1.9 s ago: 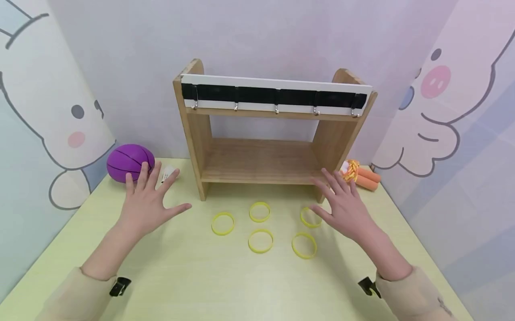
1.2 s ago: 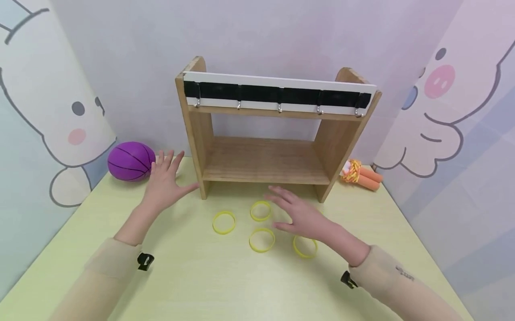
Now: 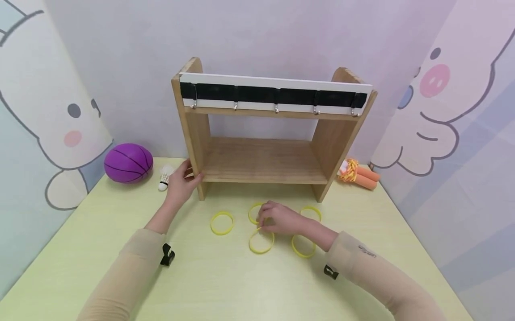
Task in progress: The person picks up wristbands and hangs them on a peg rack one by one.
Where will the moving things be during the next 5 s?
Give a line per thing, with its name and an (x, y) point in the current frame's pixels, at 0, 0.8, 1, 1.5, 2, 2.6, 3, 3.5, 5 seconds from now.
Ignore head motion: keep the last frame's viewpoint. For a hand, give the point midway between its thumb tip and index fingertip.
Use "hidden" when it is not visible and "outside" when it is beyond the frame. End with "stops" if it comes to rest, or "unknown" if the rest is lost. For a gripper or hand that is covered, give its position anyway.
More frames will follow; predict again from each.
yellow wristband: (261, 241) (259, 216) (248, 201) (219, 166) (198, 119) (199, 116) (203, 119) (198, 119) (198, 119)
right hand: (260, 232) (260, 207) (255, 194) (231, 158) (215, 121) (211, 121) (215, 124) (221, 147) (231, 230)

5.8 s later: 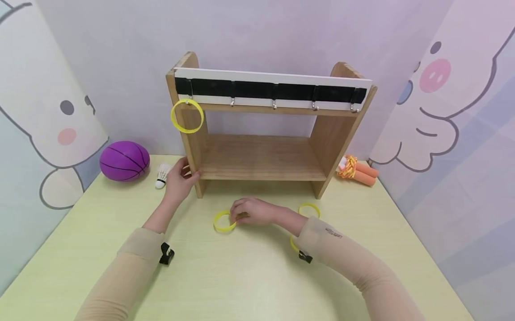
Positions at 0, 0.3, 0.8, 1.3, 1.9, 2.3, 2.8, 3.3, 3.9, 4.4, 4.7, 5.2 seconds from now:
yellow wristband: (225, 221) (227, 221) (230, 214) (233, 207) (235, 178) (232, 146) (234, 118) (235, 113) (237, 118) (233, 118) stops
right hand: (233, 227) (234, 225) (238, 221) (243, 210) (247, 178) (248, 146) (249, 118) (248, 111) (251, 117) (260, 138) (261, 163) (266, 197)

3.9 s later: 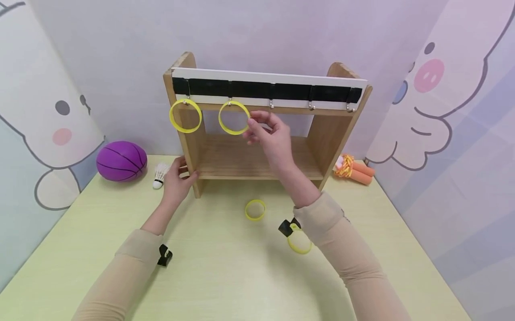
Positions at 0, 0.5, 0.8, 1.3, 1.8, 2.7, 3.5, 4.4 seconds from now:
yellow wristband: (255, 210) (255, 210) (255, 210) (255, 210) (255, 210) (255, 206) (260, 191) (275, 156)
right hand: (248, 116) (257, 138) (258, 163) (264, 196) (264, 213) (264, 211) (268, 196) (287, 154)

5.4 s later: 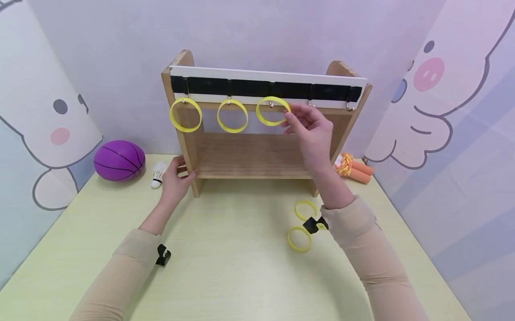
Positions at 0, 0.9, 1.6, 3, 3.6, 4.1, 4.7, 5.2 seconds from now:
yellow wristband: (299, 239) (299, 239) (299, 239) (300, 239) (300, 239) (295, 231) (300, 203) (308, 170)
right hand: (288, 108) (287, 125) (293, 173) (302, 233) (302, 229) (300, 223) (311, 196) (325, 163)

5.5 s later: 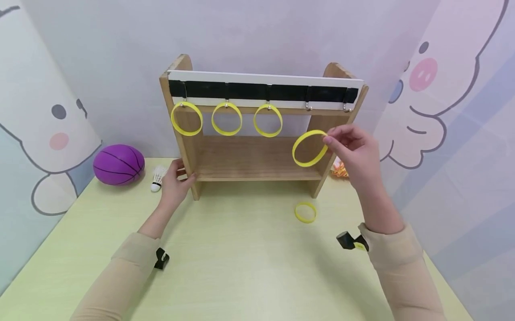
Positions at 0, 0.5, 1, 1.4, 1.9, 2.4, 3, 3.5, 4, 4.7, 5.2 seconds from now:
yellow wristband: (310, 148) (311, 119) (303, 121) stops
right hand: (329, 138) (329, 109) (319, 110) (319, 114) (318, 141) (314, 184) (312, 215) (311, 223) (311, 224) (312, 215) (313, 209)

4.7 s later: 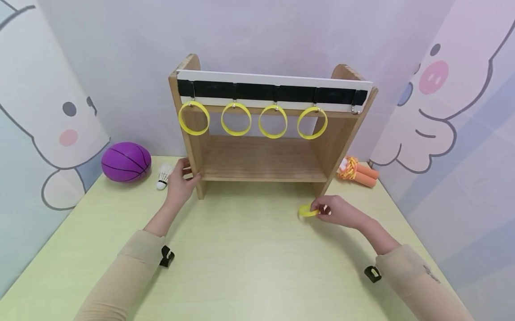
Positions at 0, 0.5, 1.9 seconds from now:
yellow wristband: (310, 210) (313, 211) (350, 151)
right hand: (316, 217) (319, 211) (362, 141)

